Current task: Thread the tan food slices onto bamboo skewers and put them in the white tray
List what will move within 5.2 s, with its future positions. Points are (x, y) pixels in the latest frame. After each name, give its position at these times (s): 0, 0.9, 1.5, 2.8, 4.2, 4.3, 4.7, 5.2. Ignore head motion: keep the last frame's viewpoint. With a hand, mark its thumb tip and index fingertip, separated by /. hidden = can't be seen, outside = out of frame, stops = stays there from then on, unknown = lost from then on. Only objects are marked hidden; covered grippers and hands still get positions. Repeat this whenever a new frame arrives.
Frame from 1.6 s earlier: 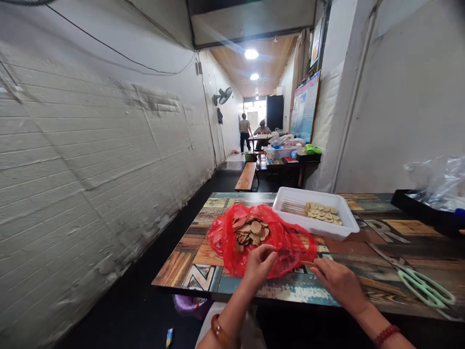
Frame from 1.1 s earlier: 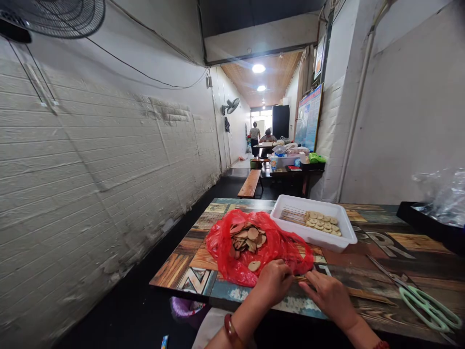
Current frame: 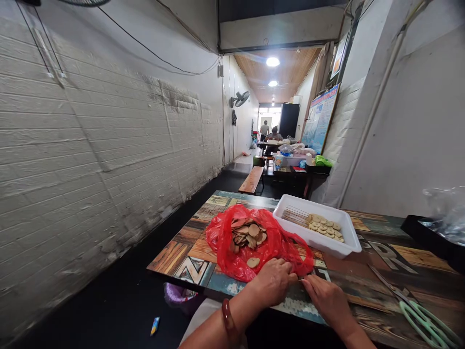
bamboo skewer: (299, 278) (286, 276) (233, 252) hidden (269, 254) (267, 254) (265, 259) (265, 258)
left hand: (290, 286)/(292, 283) (272, 269)/(269, 277) (222, 255)/(220, 267) (254, 233)/(252, 232) (251, 243)/(248, 240) (250, 243)/(247, 240) stops
right hand: (305, 282)/(305, 287) (304, 283)/(307, 288) (311, 268)/(312, 262) unknown

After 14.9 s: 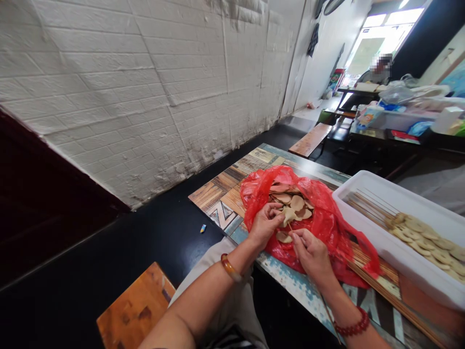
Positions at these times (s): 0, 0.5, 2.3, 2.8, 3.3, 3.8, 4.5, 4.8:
bamboo skewer: (298, 243) (299, 242) (301, 244) (330, 237) (325, 236) (327, 236) (306, 242) (299, 243)
pale tan food slice: (288, 214) (288, 214) (293, 218) (325, 208) (320, 208) (322, 208) (296, 219) (289, 224)
oval tan food slice: hidden hidden hidden hidden hidden (300, 201) (279, 206) (277, 205)
left hand: (287, 216)/(282, 208) (290, 218)/(291, 214) (294, 217)/(292, 225) (288, 204)/(289, 205) (296, 203)/(293, 201) (299, 201)/(300, 203) (283, 209)/(279, 205) (280, 208)/(275, 202)
right hand: (293, 234)/(290, 238) (295, 231)/(290, 235) (296, 230)/(293, 237) (329, 220)/(318, 222) (324, 220)/(315, 224) (326, 220)/(317, 225) (302, 230)/(298, 235) (294, 234)/(291, 240)

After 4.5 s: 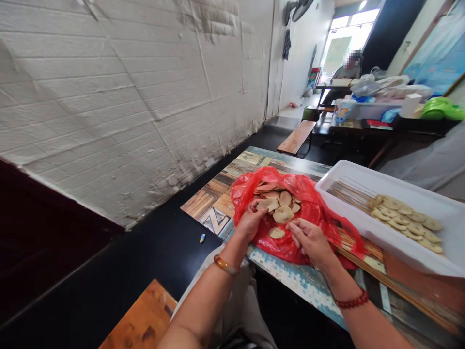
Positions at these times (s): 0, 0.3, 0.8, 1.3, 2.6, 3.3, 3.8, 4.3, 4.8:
right hand: (289, 224)/(287, 230) (283, 230)/(282, 236) stops

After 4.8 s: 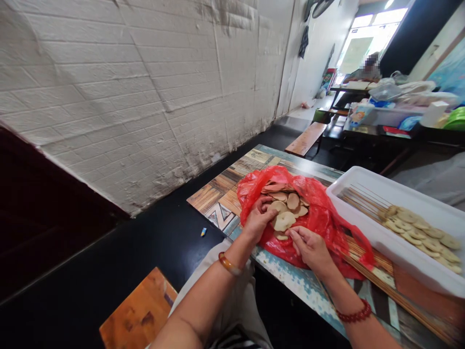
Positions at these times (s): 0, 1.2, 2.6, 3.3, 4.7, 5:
left hand: (279, 211)/(273, 200) (272, 208)/(269, 201) (273, 208)/(269, 200) (271, 205)/(270, 200) (276, 208)/(275, 207) (276, 208)/(275, 207)

